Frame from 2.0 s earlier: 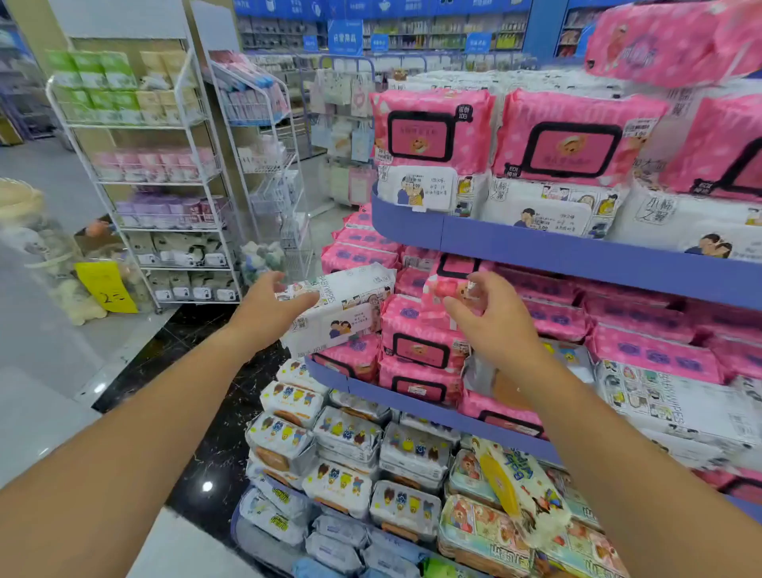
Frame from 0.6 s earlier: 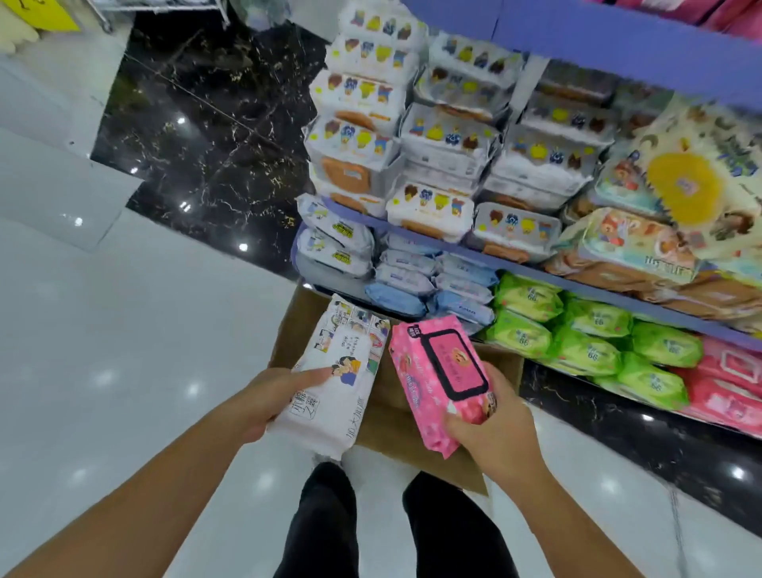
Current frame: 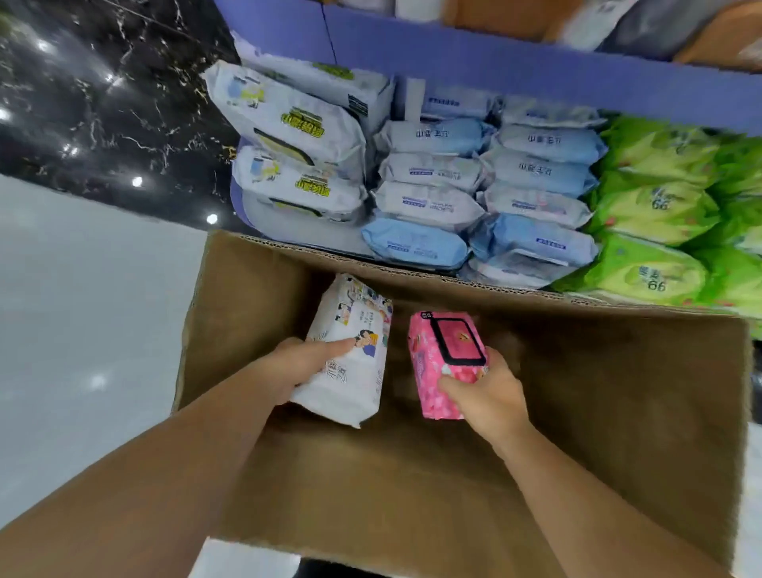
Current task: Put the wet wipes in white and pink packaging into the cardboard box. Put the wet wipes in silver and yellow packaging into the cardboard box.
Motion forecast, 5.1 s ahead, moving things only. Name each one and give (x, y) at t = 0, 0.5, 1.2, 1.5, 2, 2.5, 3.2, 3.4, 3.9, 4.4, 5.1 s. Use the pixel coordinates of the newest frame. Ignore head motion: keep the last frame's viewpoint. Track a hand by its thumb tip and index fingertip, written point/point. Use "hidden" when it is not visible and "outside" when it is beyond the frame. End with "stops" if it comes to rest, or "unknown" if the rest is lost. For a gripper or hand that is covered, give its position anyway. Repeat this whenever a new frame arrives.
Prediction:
white wet wipes pack with family picture: (345, 349) (346, 330) (362, 352) (363, 327) (367, 299) stops
pink wet wipes pack: (446, 361) (408, 336) (458, 356) (443, 343) (450, 327) (451, 317) stops
left hand: (360, 342)/(341, 353) (350, 330)/(346, 340) (352, 344)/(359, 321) (368, 321)/(353, 289) (380, 289)/(386, 306) (394, 320)/(373, 318) unknown
right hand: (441, 379)/(464, 350) (393, 352)/(415, 331) (452, 385)/(461, 346) (451, 370)/(457, 333) (453, 343)/(474, 318) (455, 346)/(467, 330) unknown

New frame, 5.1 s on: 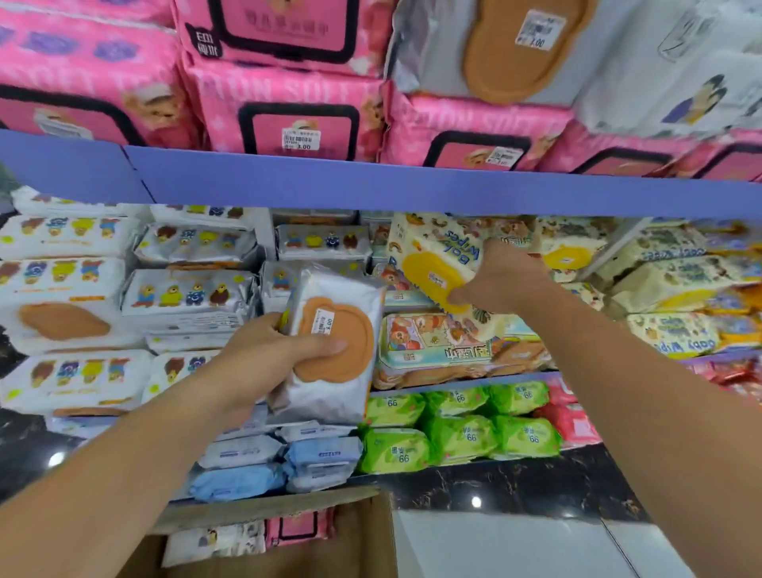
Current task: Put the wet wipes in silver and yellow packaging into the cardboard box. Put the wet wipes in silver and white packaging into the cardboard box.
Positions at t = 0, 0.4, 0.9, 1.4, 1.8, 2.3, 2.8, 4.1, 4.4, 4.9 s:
silver wet wipes pack with orange lid: (330, 346) (182, 546) outside outside outside outside outside stops
yellow baby wipes pack: (443, 268) (371, 533) outside outside (297, 576) outside outside stops
silver wet wipes pack with orange lid: (512, 48) hidden hidden hidden hidden hidden hidden (474, 4) (462, 46) outside
left hand: (344, 349)/(326, 337) outside/(188, 529) outside outside outside/(210, 575) outside outside/(122, 570) outside (284, 15)/outside outside
right hand: (447, 307)/(481, 278) outside/(377, 548) outside outside/(302, 570) outside/(307, 547) outside/(289, 561) outside outside (526, 30)/outside outside

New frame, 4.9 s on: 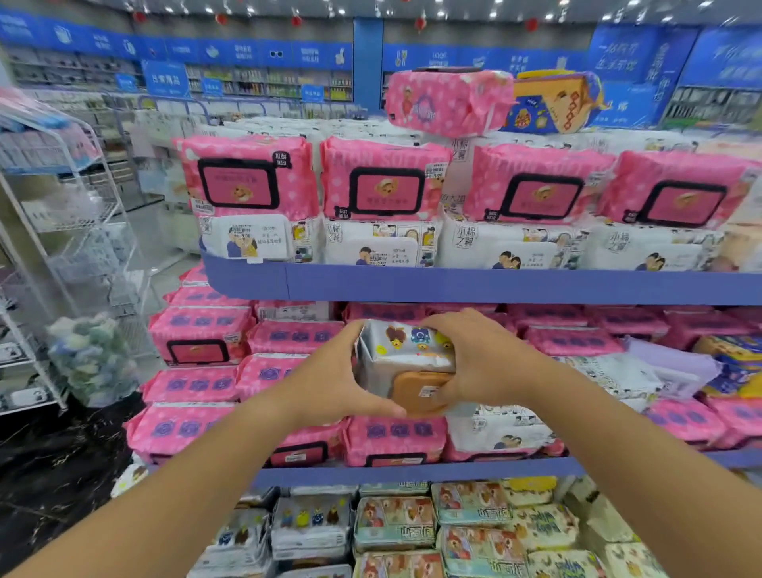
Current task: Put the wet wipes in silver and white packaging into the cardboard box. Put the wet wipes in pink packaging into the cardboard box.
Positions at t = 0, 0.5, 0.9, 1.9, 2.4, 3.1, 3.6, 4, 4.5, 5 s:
silver wet wipes pack with orange lid: (407, 366) (344, 378) (305, 441) outside outside outside outside outside stops
white wet wipes pack with family picture: (502, 423) (496, 412) (496, 422) outside outside outside outside stops
left hand: (401, 412)/(390, 334) (341, 387)/(306, 360) (290, 451)/(260, 429) outside outside outside outside outside outside outside
right hand: (426, 397)/(417, 324) (516, 444)/(501, 362) (504, 451)/(502, 378) outside outside outside outside outside outside outside

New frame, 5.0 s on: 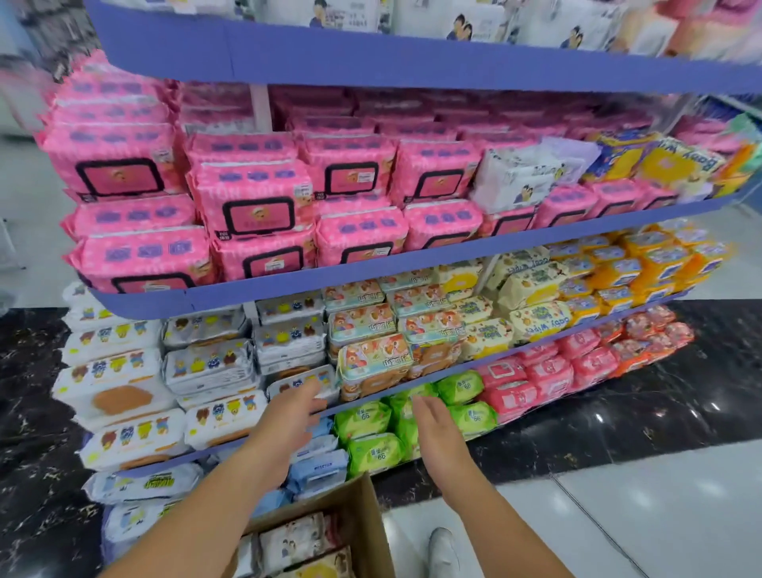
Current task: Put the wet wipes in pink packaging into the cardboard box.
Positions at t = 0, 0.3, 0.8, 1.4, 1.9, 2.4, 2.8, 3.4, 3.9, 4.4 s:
pink wet wipes pack: hidden outside outside outside outside (101, 150) outside outside outside outside
pink wet wipes pack: hidden hidden outside outside outside outside (316, 421) outside outside outside
left hand: (321, 380)/(321, 386) (355, 311)/(351, 318) (373, 40)/(369, 57) outside outside (140, 155)/(84, 130) outside outside outside outside
right hand: (414, 396)/(413, 391) (472, 309)/(464, 314) (496, 72)/(471, 84) outside outside (371, 40)/outside (348, 456)/(323, 381) outside/(301, 559) outside/(300, 576) outside/(303, 560)

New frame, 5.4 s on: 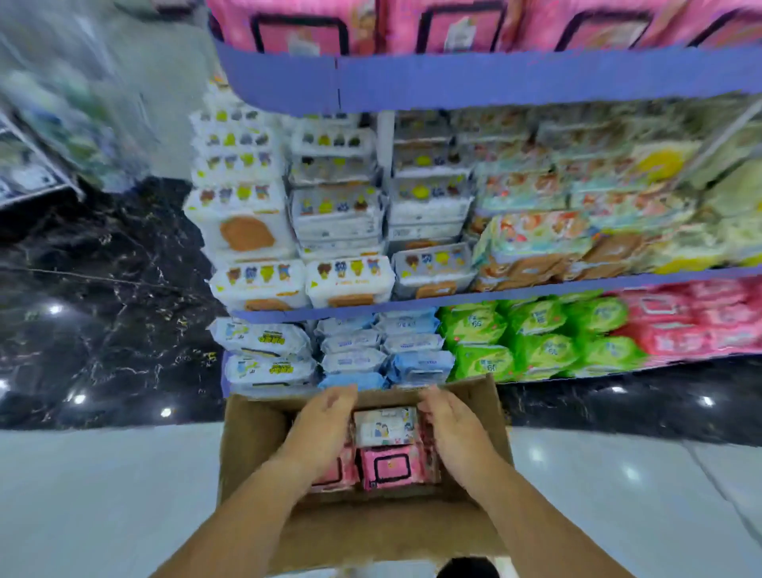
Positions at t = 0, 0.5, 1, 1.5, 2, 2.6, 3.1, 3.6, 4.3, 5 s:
pink wet wipes pack: hidden hidden hidden outside outside outside (282, 395) (326, 448) (321, 427) (323, 418)
pink wet wipes pack: outside outside outside outside outside outside (455, 389) (408, 463) (404, 422) (389, 424)
left hand: (352, 383)/(358, 388) outside unknown
right hand: (427, 386)/(411, 396) outside/(610, 32) unknown

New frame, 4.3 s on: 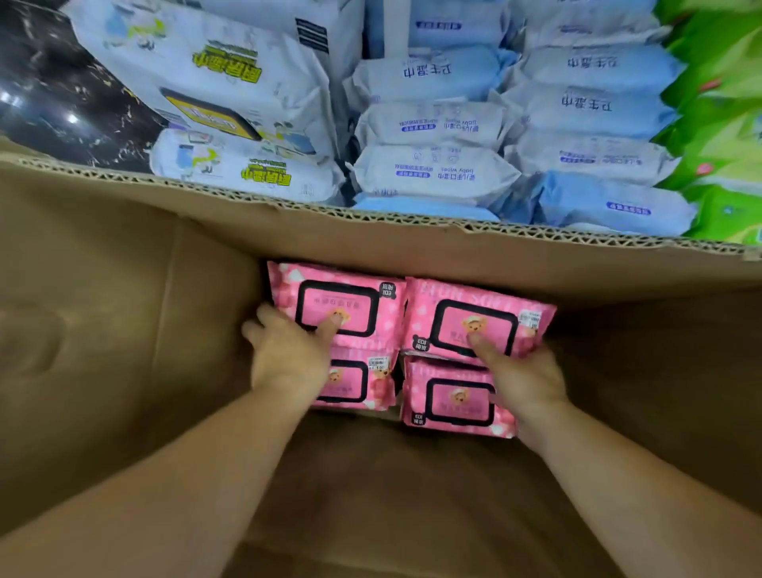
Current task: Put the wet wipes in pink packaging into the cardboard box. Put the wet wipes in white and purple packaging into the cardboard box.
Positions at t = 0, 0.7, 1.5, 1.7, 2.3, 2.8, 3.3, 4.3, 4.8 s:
pink wet wipes pack: (337, 307) (337, 296) (293, 321) stops
left hand: (342, 316)/(284, 306) (395, 289)/(402, 307) unknown
right hand: (464, 339)/(491, 335) (561, 327)/(524, 339) unknown

